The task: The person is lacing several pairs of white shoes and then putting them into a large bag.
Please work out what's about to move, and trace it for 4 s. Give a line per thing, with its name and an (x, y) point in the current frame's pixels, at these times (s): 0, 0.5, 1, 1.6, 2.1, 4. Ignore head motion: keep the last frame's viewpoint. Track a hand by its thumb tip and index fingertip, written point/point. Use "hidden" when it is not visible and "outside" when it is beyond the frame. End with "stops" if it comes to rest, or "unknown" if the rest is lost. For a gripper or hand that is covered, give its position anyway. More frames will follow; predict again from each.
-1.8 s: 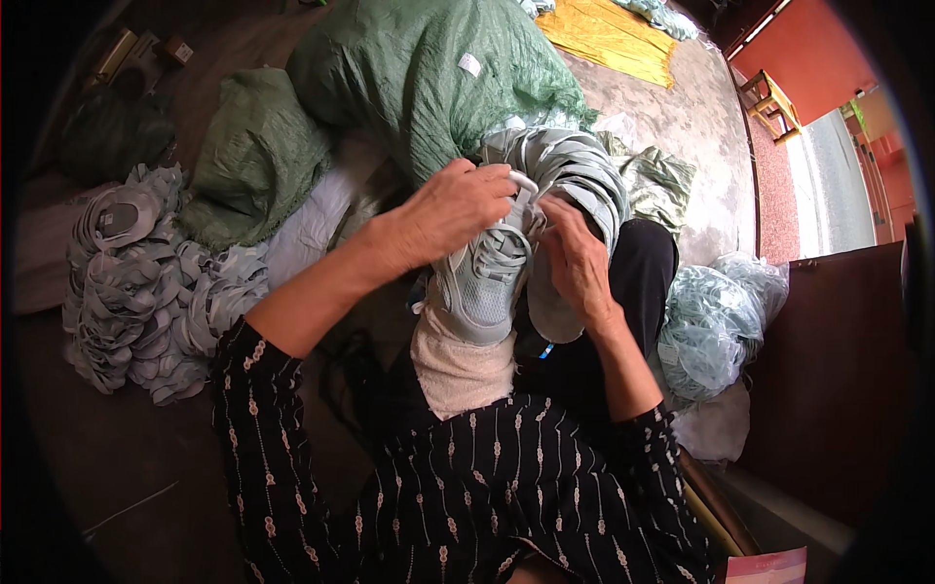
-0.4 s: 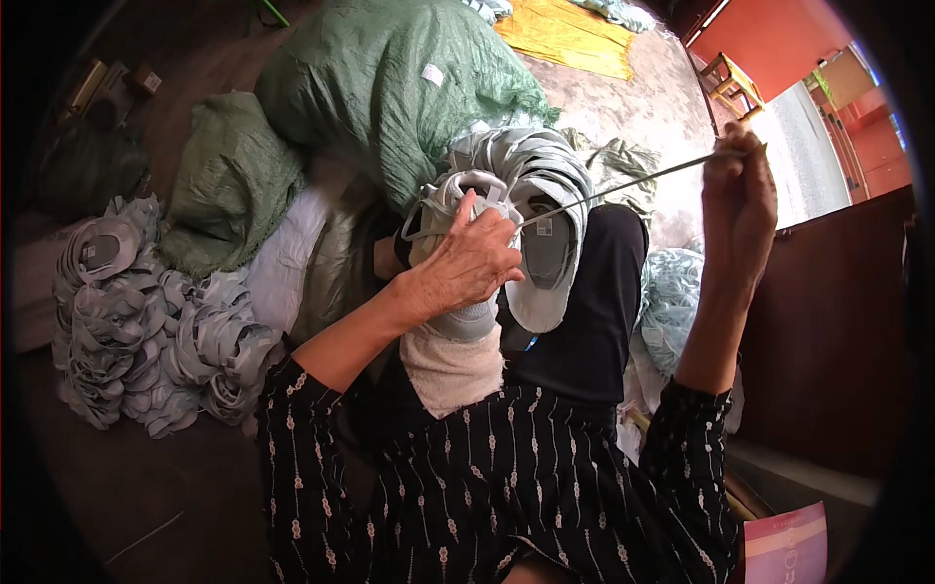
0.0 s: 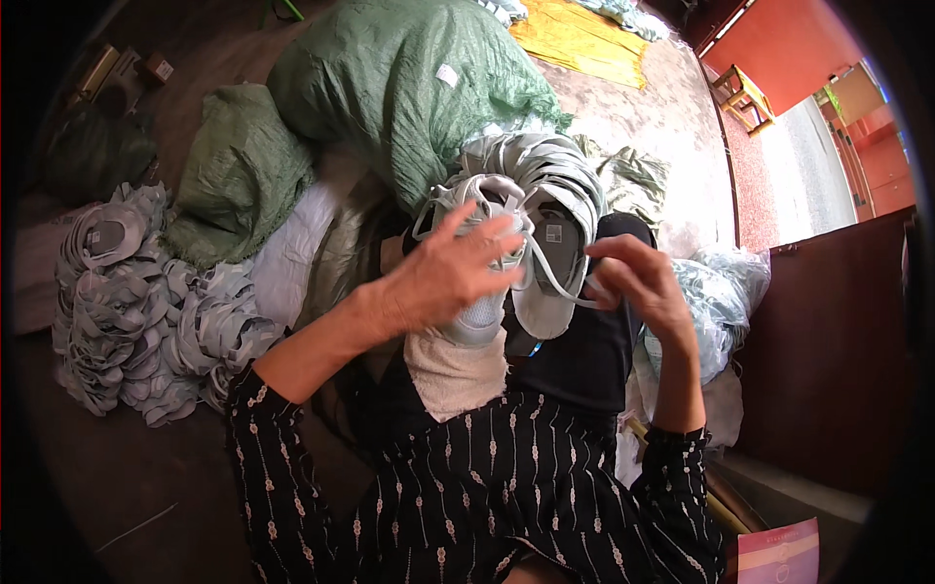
white laced shoe upper: (475, 263) (466, 276) (472, 270) (547, 296) (590, 285) hidden
white shoelace: (552, 277) (478, 243) (557, 219) hidden hidden hidden
curled stack of laced shoe uppers: (544, 175) (544, 175) (544, 175) (539, 180) (521, 205) (578, 107)
left hand: (484, 271)/(503, 258) (460, 230)/(463, 208) (472, 268)/(486, 202) (569, 250)/(574, 237) (572, 307)/(582, 291) (495, 160)/(486, 138)
right hand: (611, 255)/(600, 254) (487, 223)/(481, 213) (652, 225)/(648, 226) (614, 211)/(599, 194) (610, 232)/(620, 195) (656, 96)/(654, 74)

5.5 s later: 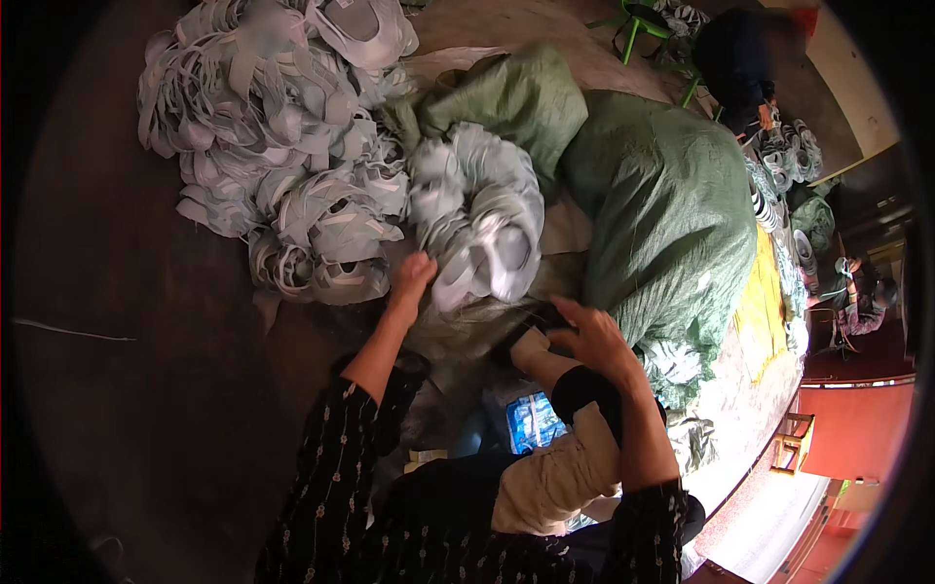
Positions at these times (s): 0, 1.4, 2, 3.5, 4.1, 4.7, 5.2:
curled stack of laced shoe uppers: (475, 216) (498, 201) stops
large green woven sack: (665, 219) (665, 219) (665, 219) (694, 246) (690, 237) (672, 237) (658, 237)
bundle of unlaced white shoe uppers: hidden hidden hidden (623, 318) (628, 301) (629, 335) (609, 335)
right hand: (556, 334)/(558, 296) (561, 481)/(571, 466) (551, 479)/(557, 466) (644, 340)/(659, 346) (651, 288)/(648, 284) (651, 349)/(649, 348) (646, 354)/(643, 368)

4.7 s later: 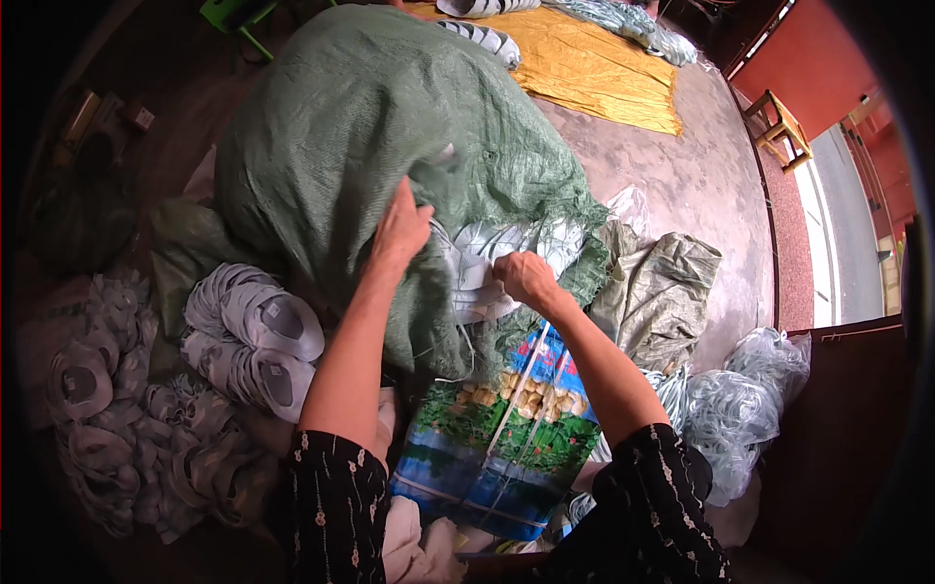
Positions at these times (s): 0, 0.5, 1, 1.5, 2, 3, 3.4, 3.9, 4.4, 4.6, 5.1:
bundle of unlaced white shoe uppers: (489, 270) (490, 275) (490, 270) (474, 390) (522, 427) (515, 418) (505, 424) (521, 436) stops
thin green string: hidden hidden hidden hidden hidden hidden hidden (563, 483) (619, 536) (569, 534) (539, 467)
left hand: (432, 204)/(401, 169) (453, 204)/(447, 181) (468, 256)/(457, 258) (429, 303)/(425, 275) (464, 418)/(439, 388) (591, 478)/(595, 437) (585, 501)/(594, 465) (584, 485)/(583, 465) (524, 421)/(520, 373) (553, 281)/(521, 263) (570, 212)/(551, 226)
right hand: (501, 278)/(502, 276) (527, 265)/(548, 271) (542, 230)/(537, 244) outside/(493, 553) (502, 575)/(513, 550) (588, 325)/(600, 331) (511, 305)/(523, 327) (546, 515)/(522, 495) outside/(610, 577) outside outside

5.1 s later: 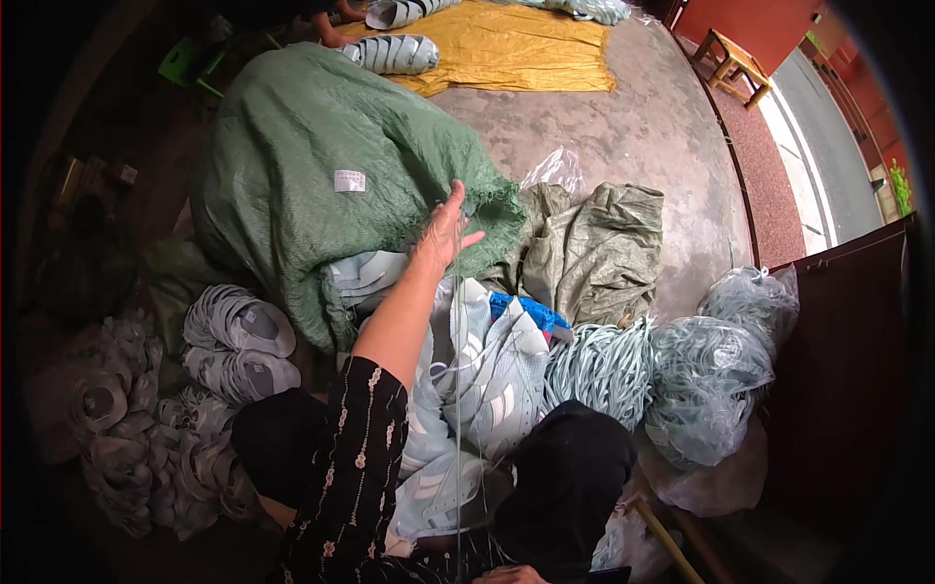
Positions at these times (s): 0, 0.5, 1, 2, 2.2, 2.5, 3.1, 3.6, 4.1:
thin green string: (459, 423) (485, 501) (437, 565) (524, 474) (524, 438) (532, 390) (564, 311) (585, 311) (570, 342)
left hand: (457, 182)/(462, 201) (431, 213)/(438, 217) (377, 194)/(388, 193) (402, 284)/(411, 283) (400, 315)/(413, 319) (436, 381)/(451, 391) (464, 413)/(468, 419) (486, 443)/(496, 449) (509, 536)/(490, 520)
right hand: outside/(469, 559) outside/(503, 567) outside (665, 491)/(661, 478) (614, 477)/(612, 449) (445, 306)/(421, 325) (477, 305)/(459, 308) (497, 302)/(470, 294) (454, 343)/(440, 346)

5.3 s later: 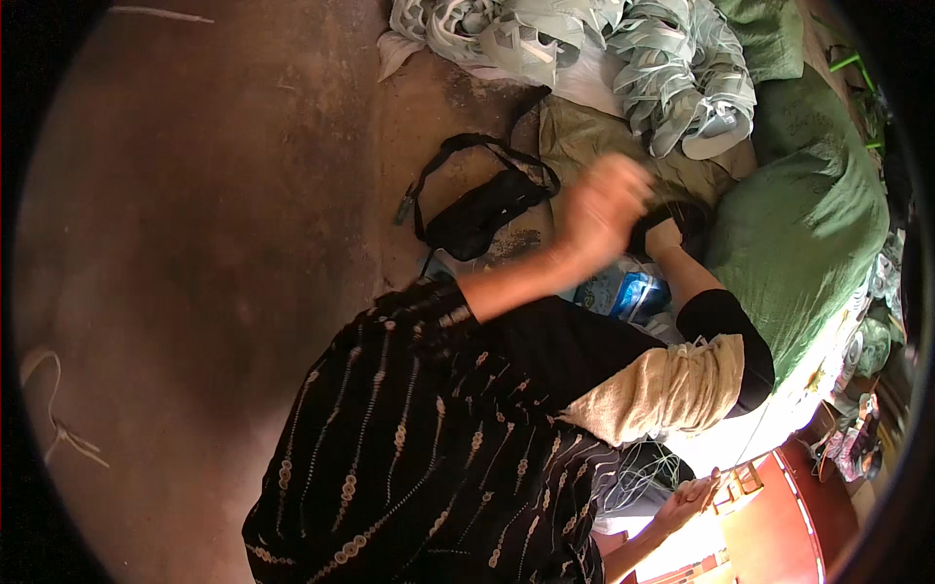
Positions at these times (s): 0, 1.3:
small green thread snips: (403, 209) (415, 151)
left hand: (620, 213)/(626, 203) (401, 134)/(398, 137)
right hand: (718, 482)/(718, 467) (671, 435)/(672, 420)

